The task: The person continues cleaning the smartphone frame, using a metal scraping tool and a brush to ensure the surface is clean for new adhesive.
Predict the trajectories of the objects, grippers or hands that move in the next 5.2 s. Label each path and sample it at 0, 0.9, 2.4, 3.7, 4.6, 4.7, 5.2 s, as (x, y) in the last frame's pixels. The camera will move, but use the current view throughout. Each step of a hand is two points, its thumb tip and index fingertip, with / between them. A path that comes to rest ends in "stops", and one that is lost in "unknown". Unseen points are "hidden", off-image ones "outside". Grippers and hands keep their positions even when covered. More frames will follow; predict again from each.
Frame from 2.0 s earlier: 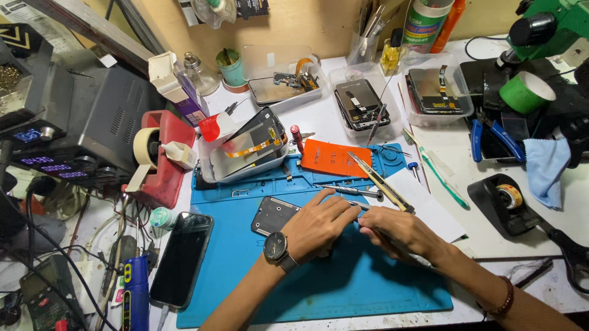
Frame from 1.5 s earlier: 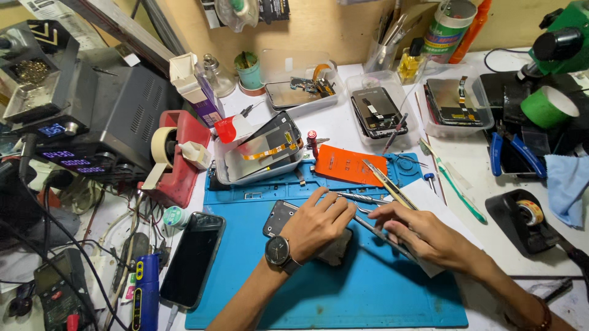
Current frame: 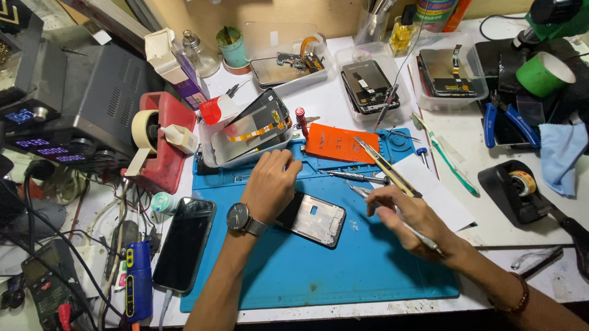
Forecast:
metal scraping tool: (401, 222) (378, 223) (382, 228) (378, 232) (372, 225) (373, 225) (382, 226)
left hand: (290, 167)/(296, 171) (281, 155)/(214, 114) (274, 151)/(270, 152) (273, 161)/(272, 160) (272, 174)/(280, 166) stops
right hand: (379, 212)/(368, 204) (364, 221)/(359, 213) (364, 218)/(366, 222) (359, 221)/(363, 225) (356, 222)/(354, 216) (359, 223)/(355, 215) (366, 220)/(365, 219)

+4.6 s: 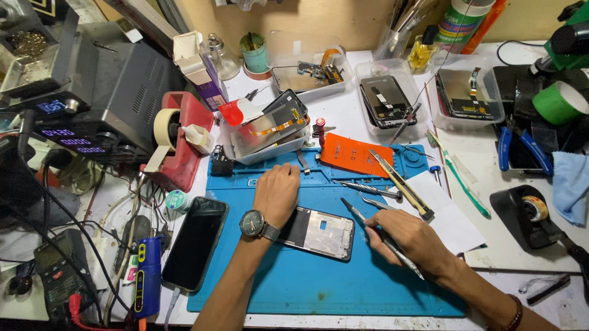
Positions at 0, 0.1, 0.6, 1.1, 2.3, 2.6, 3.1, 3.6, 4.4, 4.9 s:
left hand: (286, 180)/(294, 173) (285, 182)/(294, 172) (286, 181)/(295, 174) (288, 183)/(297, 172) (282, 185)/(299, 168) (284, 183)/(300, 167) (297, 177)/(300, 169) (299, 179)/(300, 169) (285, 184)/(300, 166) (287, 180)/(302, 168)
right hand: (369, 235)/(366, 228) (371, 235)/(367, 228) (378, 233)/(378, 232) (379, 234)/(377, 230) (373, 237)/(369, 230) (376, 234)/(374, 230) (376, 233)/(373, 227) (373, 237)/(370, 231) (374, 239)/(371, 233) (376, 236)/(370, 225)

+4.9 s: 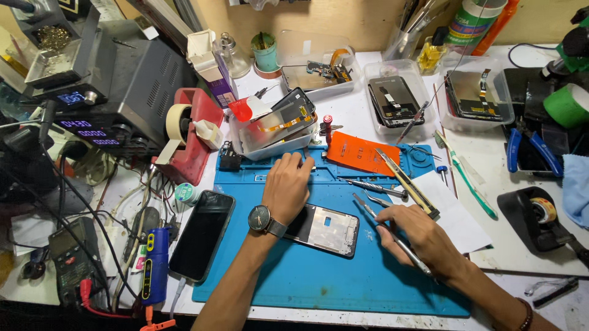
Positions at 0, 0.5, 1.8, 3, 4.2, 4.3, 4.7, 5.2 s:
smartphone frame: (317, 228) (317, 228) (317, 228) (315, 229) (331, 229) stops
metal scraping tool: (393, 234) (400, 242) (441, 225) (451, 208) (447, 194) (444, 196) (428, 224) (417, 235)
left hand: (295, 176)/(309, 164) (345, 211)/(371, 199) (332, 191)/(323, 191) (318, 258)/(329, 199) (349, 255)/(337, 203) (349, 255)/(336, 204) (349, 251)/(336, 196) (345, 258)/(335, 203)
right hand: (381, 232)/(376, 222) (382, 231)/(378, 224) (419, 211)/(403, 218) (435, 183)/(418, 186) (435, 182)/(421, 178) (433, 183)/(420, 178) (404, 213)/(397, 202) (392, 228)/(390, 216)

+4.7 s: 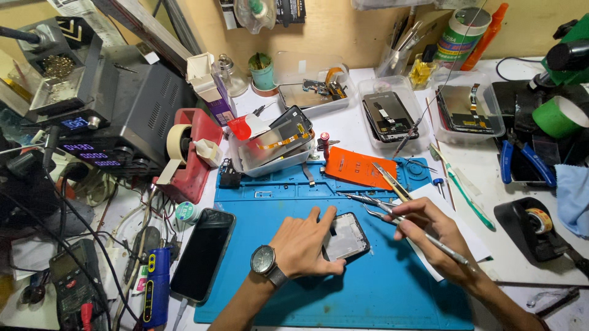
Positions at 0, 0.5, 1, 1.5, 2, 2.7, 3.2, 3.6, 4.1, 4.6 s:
smartphone frame: (329, 245) (329, 246) (328, 244) (331, 243) (332, 246) (333, 251) (332, 251) (334, 253) stops
metal scraping tool: (425, 236) (415, 247) (408, 253) (406, 255) (400, 263) (402, 263) (403, 265) (403, 266) (402, 265) (399, 263)
left hand: (348, 266)/(334, 210) (345, 273)/(334, 217) (346, 272)/(334, 213) (348, 267)/(327, 222) (348, 266)/(335, 218) (352, 267)/(336, 222) (353, 267)/(336, 222) (356, 267)/(338, 222) (356, 267)/(339, 224) (361, 270)/(342, 221)
right hand: (402, 226)/(394, 215) (390, 241)/(388, 229) (385, 244)/(385, 237) (385, 246)/(386, 241) (377, 246)/(378, 247) stops

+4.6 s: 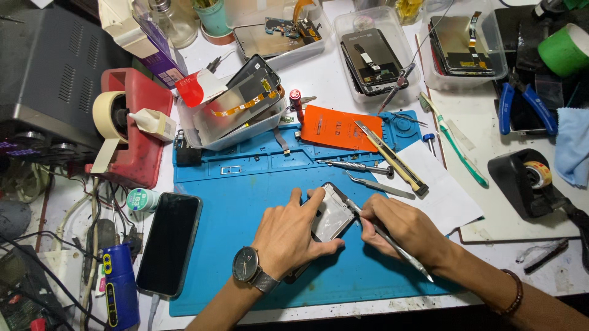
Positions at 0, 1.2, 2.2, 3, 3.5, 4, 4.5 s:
smartphone frame: (318, 229) (316, 229) (295, 208) (292, 200) (296, 203) (299, 207) (298, 213)
metal scraping tool: (387, 236) (384, 231) (403, 227) (399, 228) (406, 226) (410, 219) (411, 237)
left hand: (345, 246)/(322, 193) (340, 243)/(318, 194) (295, 230)/(317, 191) (300, 203)/(312, 211) (302, 205)/(317, 212) (300, 216)/(319, 218) (297, 227)/(315, 223)
right hand: (361, 222)/(365, 220) (353, 215)/(364, 220) (374, 218)/(379, 220) (369, 213)/(372, 219) (377, 214)/(365, 200) (370, 214)/(363, 204) (367, 227)/(364, 222)

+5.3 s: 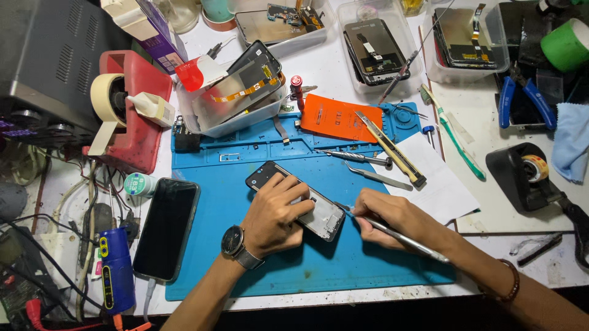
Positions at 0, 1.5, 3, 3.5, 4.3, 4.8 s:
metal scraping tool: (394, 234) (379, 227) (400, 242) (378, 233) (382, 228) (376, 223)
right hand: (357, 215)/(360, 220) (341, 210)/(347, 213) (358, 225)/(368, 230) (342, 215)/(349, 219) (340, 216)/(345, 213) (340, 212)/(338, 208)

